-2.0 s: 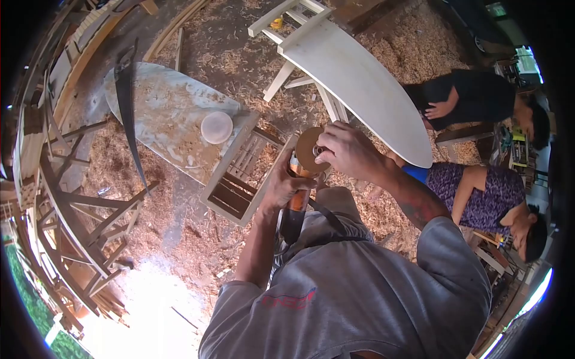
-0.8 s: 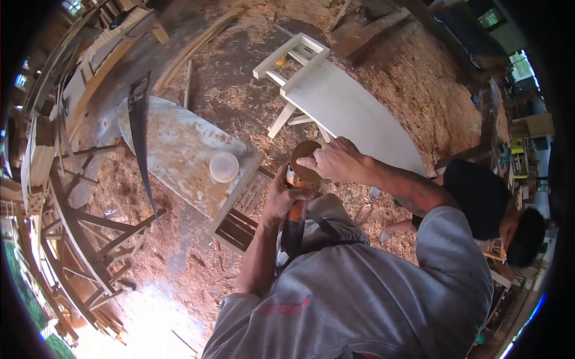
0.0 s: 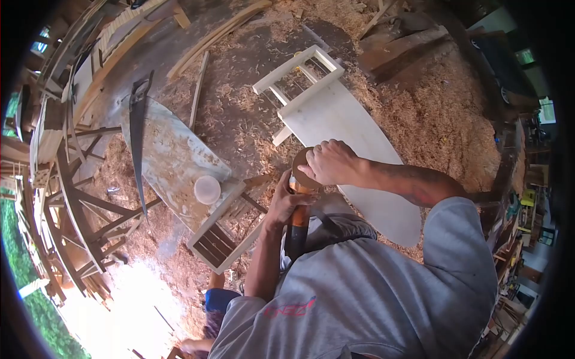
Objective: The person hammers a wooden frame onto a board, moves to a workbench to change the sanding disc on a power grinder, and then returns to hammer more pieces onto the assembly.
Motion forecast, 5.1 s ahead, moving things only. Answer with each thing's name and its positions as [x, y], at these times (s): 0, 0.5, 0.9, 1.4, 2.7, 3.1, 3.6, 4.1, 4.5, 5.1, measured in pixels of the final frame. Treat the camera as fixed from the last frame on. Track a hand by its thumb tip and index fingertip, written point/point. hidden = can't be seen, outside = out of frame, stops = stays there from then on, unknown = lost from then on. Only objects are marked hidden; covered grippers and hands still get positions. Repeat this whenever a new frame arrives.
orange and black angle grinder with sanding disc: [300, 208] [312, 204] [305, 221] [295, 254] [360, 261] [379, 266] [380, 261] [376, 258] [378, 254] [382, 249]
left hand: [313, 198]/[307, 170] [325, 194]/[319, 166] [319, 214]/[314, 184] [310, 246]/[308, 216] [374, 258]/[380, 236] [390, 261]/[395, 240] [393, 258]/[393, 238] [392, 256]/[391, 235] [393, 250]/[390, 228] [395, 246]/[391, 224]
right hand: [302, 168]/[318, 157] [322, 165]/[332, 156] [314, 184]/[329, 172] [303, 229]/[319, 207] [382, 241]/[392, 231] [399, 249]/[407, 233] [397, 239]/[402, 229] [396, 229]/[400, 224] [400, 232]/[405, 225] [400, 227]/[405, 221]

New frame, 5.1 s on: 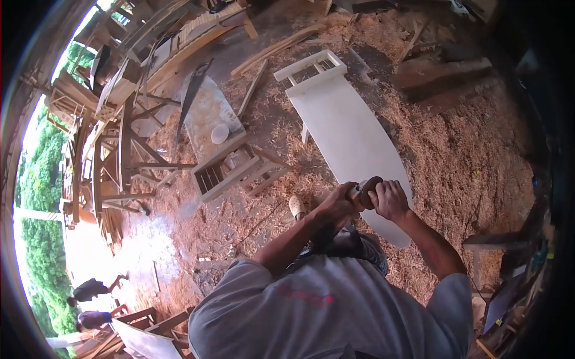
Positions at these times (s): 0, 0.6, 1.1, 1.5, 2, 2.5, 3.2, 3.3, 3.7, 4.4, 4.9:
orange and black angle grinder with sanding disc: [346, 211] [342, 212] [342, 213] [367, 210] [399, 217] [414, 229] [397, 276] [401, 276] [401, 258] [428, 234] [464, 171]
pale wooden ironing board with frame: [347, 130] [347, 130] [347, 130] [347, 130] [347, 130] [347, 130] [347, 130] [347, 130] [346, 148] [344, 142] [357, 126]
left hand: [359, 208]/[360, 187] [355, 212]/[357, 190] [354, 218]/[355, 192] [379, 208]/[393, 176] [417, 219]/[416, 165] [393, 217]/[404, 184] [339, 154]/[339, 146] [340, 143]/[339, 137] [317, 98]/[313, 90] [304, 91]/[297, 87] [297, 98]/[288, 101]
right hand: [369, 190]/[378, 188] [367, 190]/[376, 187] [389, 176]/[394, 180] [408, 213]/[396, 214] [406, 213]/[399, 199] [415, 217]/[415, 207] [410, 266]/[407, 264] [414, 268]/[411, 265] [411, 252]/[410, 251] [436, 223]/[437, 225] [466, 160]/[466, 164]

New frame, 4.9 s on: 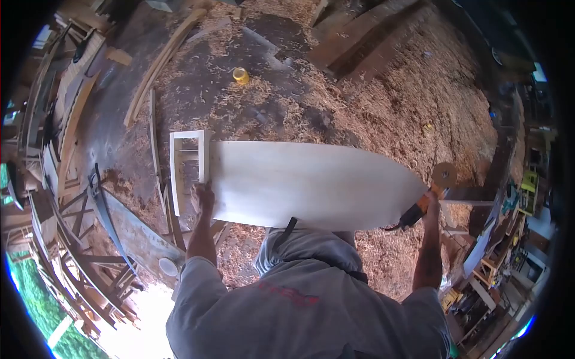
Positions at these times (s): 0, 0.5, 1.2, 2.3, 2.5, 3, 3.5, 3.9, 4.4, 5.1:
orange and black angle grinder with sanding disc: [424, 202] [414, 106] [414, 105] [396, 174] [393, 191] [388, 216] [393, 249] [397, 255] [395, 302] [408, 270]
pale wooden ironing board with frame: [292, 184] [306, 163] [314, 174] [287, 177] [284, 179] [281, 165] stops
left hand: [210, 180]/[201, 184] [231, 211]/[226, 219] [250, 233]/[248, 238] [244, 236]/[236, 237] [252, 240]/[237, 242] [314, 264]/[303, 260] [374, 270]/[368, 256] [393, 284]/[383, 263] [383, 319]/[384, 301] [401, 293]/[395, 272]
right hand: [427, 189]/[426, 189] [409, 93]/[408, 95] [407, 94]/[406, 93] [390, 167]/[390, 162] [386, 186]/[388, 182] [382, 213]/[383, 203] [385, 249]/[390, 247] [394, 251]/[395, 240] [405, 307]/[393, 291] [414, 272]/[406, 259]

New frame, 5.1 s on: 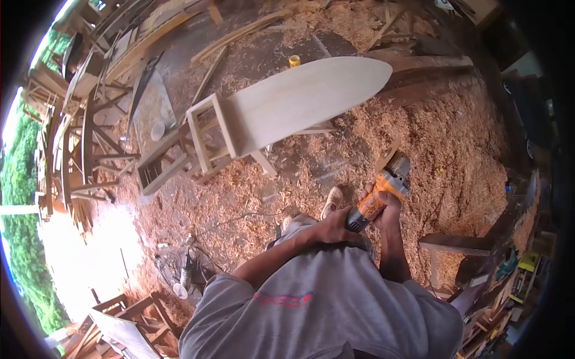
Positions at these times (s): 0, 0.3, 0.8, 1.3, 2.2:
orange and black angle grinder with sanding disc: [376, 199] [402, 176] [410, 155] [395, 152] [350, 154]
left hand: [362, 237]/[360, 212] [388, 211]/[381, 190] [400, 190]/[390, 173] [387, 189]/[376, 173] [334, 196]/[338, 175]
right hand: [382, 191]/[375, 180] [408, 167]/[400, 159] [414, 146]/[405, 140] [399, 141]/[392, 137] [343, 149]/[343, 139]

